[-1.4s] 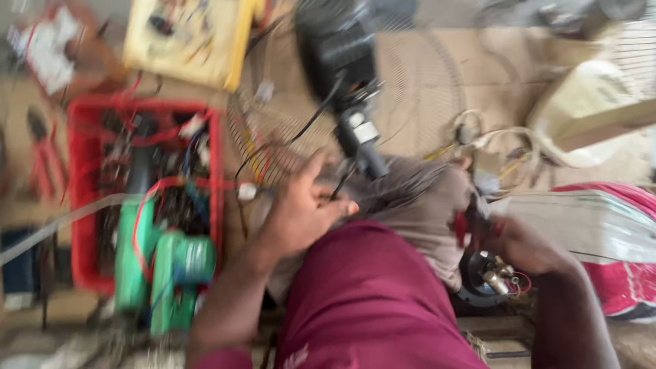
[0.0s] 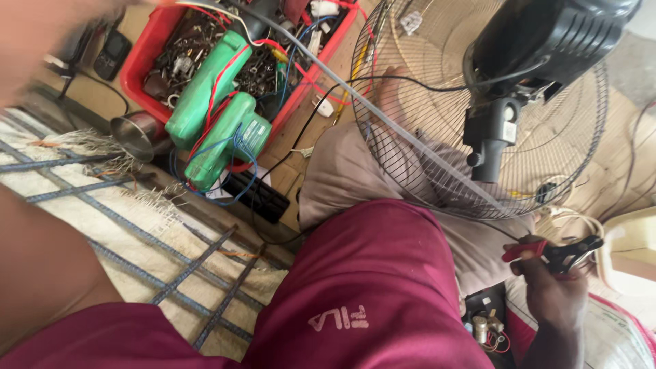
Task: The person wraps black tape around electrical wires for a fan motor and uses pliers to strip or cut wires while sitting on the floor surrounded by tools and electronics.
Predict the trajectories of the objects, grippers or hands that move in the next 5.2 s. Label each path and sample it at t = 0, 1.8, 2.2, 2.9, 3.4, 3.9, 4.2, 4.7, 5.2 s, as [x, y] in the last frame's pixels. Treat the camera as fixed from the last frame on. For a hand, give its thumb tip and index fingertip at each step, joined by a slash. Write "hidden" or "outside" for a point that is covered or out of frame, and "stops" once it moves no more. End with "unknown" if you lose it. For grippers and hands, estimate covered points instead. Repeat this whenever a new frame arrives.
red-handled wire stripper: [554, 253] [526, 269] [484, 253] [524, 263] [491, 222] [502, 217] [511, 216] stops
black fan power cord: [410, 156] [461, 208] [430, 196] [328, 75] [472, 109] [490, 176] [500, 192] stops
left hand: [273, 106]/[272, 94] [241, 96]/[235, 94] [412, 120]/[417, 139] unknown
right hand: [532, 255]/[528, 246] [490, 299]/[481, 255] [441, 286]/[435, 249] [460, 240]/[463, 214] [454, 265]/[453, 189] [450, 236]/[472, 194] [450, 226]/[476, 192] [461, 224]/[516, 185] [469, 226]/[519, 186]

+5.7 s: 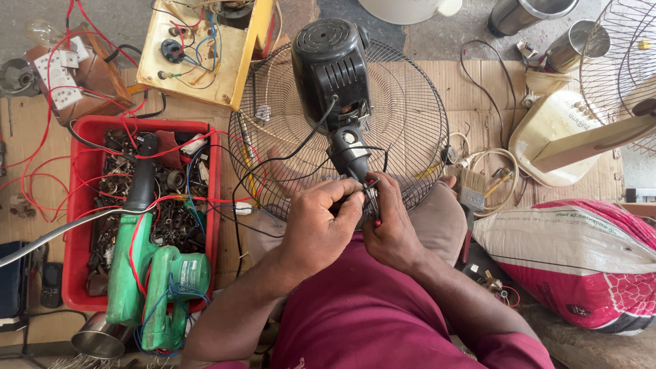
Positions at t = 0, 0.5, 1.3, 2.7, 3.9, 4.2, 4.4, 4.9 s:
red-handled wire stripper: [373, 201] [376, 200] [379, 198] [427, 227] stops
black fan power cord: [362, 189] [363, 190] [362, 191] [365, 178] [352, 213] stops
left hand: [360, 194]/[363, 186] [364, 196]/[365, 188] [375, 204]/[353, 202] [350, 187]/[351, 177] [345, 216]/[348, 207] stops
right hand: [371, 219]/[373, 173] [373, 209]/[375, 178] [381, 206]/[382, 176] [388, 184]/[386, 175] [365, 218]/[362, 214] [363, 218]/[361, 215] stops

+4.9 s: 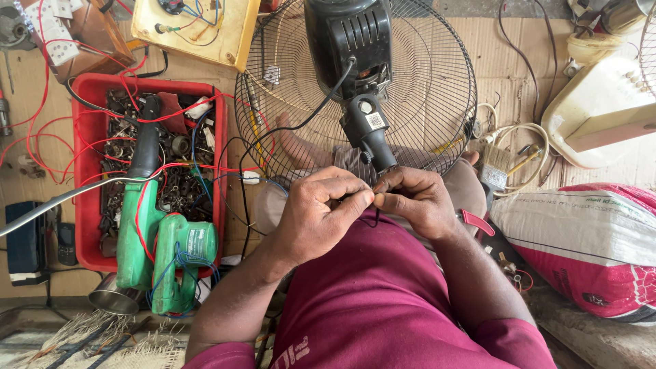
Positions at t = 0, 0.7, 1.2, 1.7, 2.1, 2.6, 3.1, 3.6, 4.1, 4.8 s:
black fan power cord: [373, 197] [371, 206] [371, 201] [367, 212] [375, 206] [373, 204] [370, 206] [373, 205] [364, 220] [381, 207]
left hand: [367, 195]/[369, 190] [361, 196]/[363, 206] [368, 200]/[364, 188] [361, 207]/[356, 201] [358, 208]/[370, 195] [368, 202]/[370, 197] [365, 206]/[363, 207] [368, 212]/[372, 199] [364, 223]/[360, 228] [375, 210]/[381, 202]
right hand: [381, 201]/[378, 193] [374, 209]/[375, 202] [381, 197]/[378, 194] [373, 214]/[370, 209] [381, 206]/[376, 204] [381, 199]/[376, 198] [374, 209]/[374, 203] [378, 205]/[375, 203] [372, 227]/[373, 221] [386, 203]/[381, 204]

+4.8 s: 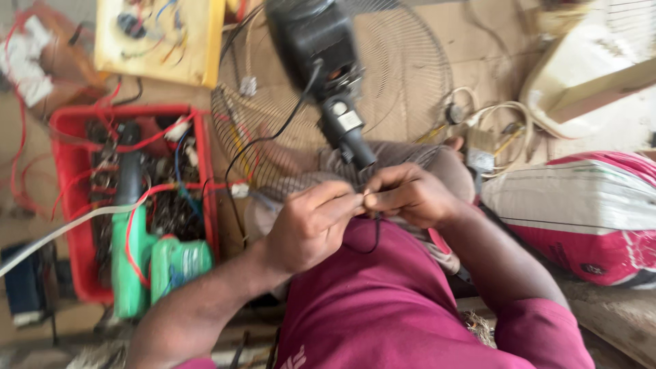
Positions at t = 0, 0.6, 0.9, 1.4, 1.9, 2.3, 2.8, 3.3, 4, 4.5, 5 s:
black fan power cord: [366, 202] [355, 198] [344, 199] [345, 215] [346, 232] [341, 199] [356, 207] [344, 211] [346, 223] [361, 212] [357, 209]
left hand: [357, 207]/[362, 198] [344, 199]/[346, 202] [331, 192]/[332, 194] [326, 206]/[322, 205] [333, 221]/[329, 219] [323, 195]/[323, 199] [341, 202]/[343, 195] [332, 207]/[333, 208] [336, 218]/[336, 218] [345, 214]/[354, 206] [343, 200]/[341, 205]
right hand: [372, 197]/[368, 198] [370, 204]/[368, 196] [365, 211]/[358, 201] [372, 214]/[361, 216] [366, 242]/[361, 241] [356, 224]/[360, 219] [366, 211]/[362, 219] [364, 226]/[362, 220] [367, 227]/[361, 224] [375, 217]/[369, 216] [373, 217]/[369, 215]

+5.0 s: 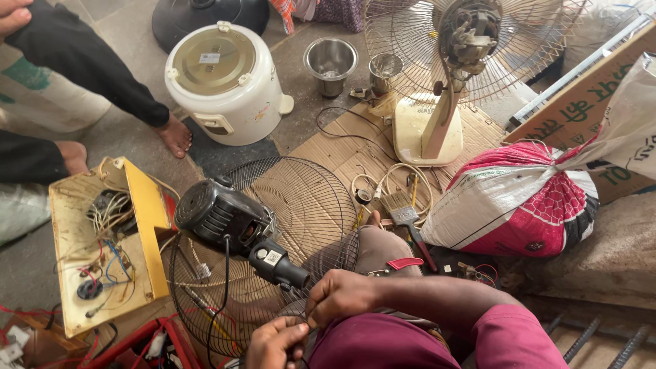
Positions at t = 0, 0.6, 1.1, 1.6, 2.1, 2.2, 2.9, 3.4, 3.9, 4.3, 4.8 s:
black fan power cord: [309, 324] [309, 318] [325, 324] [305, 318] [312, 326] [311, 326] [304, 325] [307, 337] [303, 321] [304, 328] [306, 327]
left hand: [300, 323]/[302, 328] [295, 321]/[302, 321] [311, 331]/[319, 330] [296, 323]/[296, 319] [305, 328]/[303, 320] [305, 329]/[302, 321] [300, 329]/[299, 319] [300, 340]/[301, 334] [299, 329]/[297, 319] [298, 328]/[300, 325] [299, 327]/[300, 324]
right hand: [315, 323]/[312, 324] [323, 311]/[315, 314] [333, 319]/[335, 324] [313, 317]/[314, 323] [318, 323]/[313, 333] [318, 322]/[313, 328] [312, 320]/[311, 324] [316, 333]/[310, 330] [311, 318]/[310, 318] [313, 324]/[311, 325] [316, 331]/[310, 324]

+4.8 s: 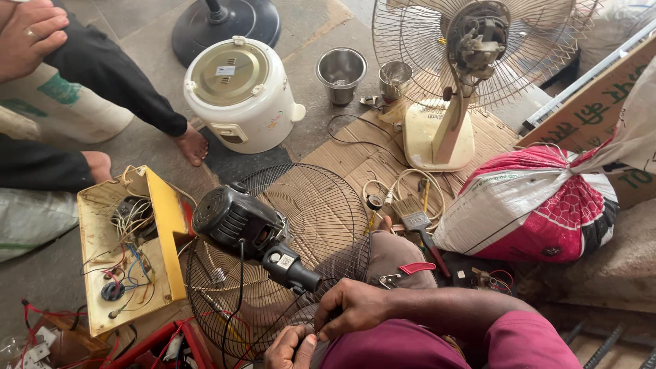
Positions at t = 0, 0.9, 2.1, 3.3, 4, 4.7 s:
left hand: [309, 336]/[310, 333] [299, 340]/[295, 333] [300, 342]/[296, 342] [308, 340]/[310, 350] [312, 344]/[314, 348] [306, 356]/[303, 342]
right hand: [325, 339]/[319, 332] [327, 319]/[330, 329] [327, 331]/[328, 335] [323, 338]/[319, 333] [321, 344]/[317, 338] [329, 342]/[324, 342]

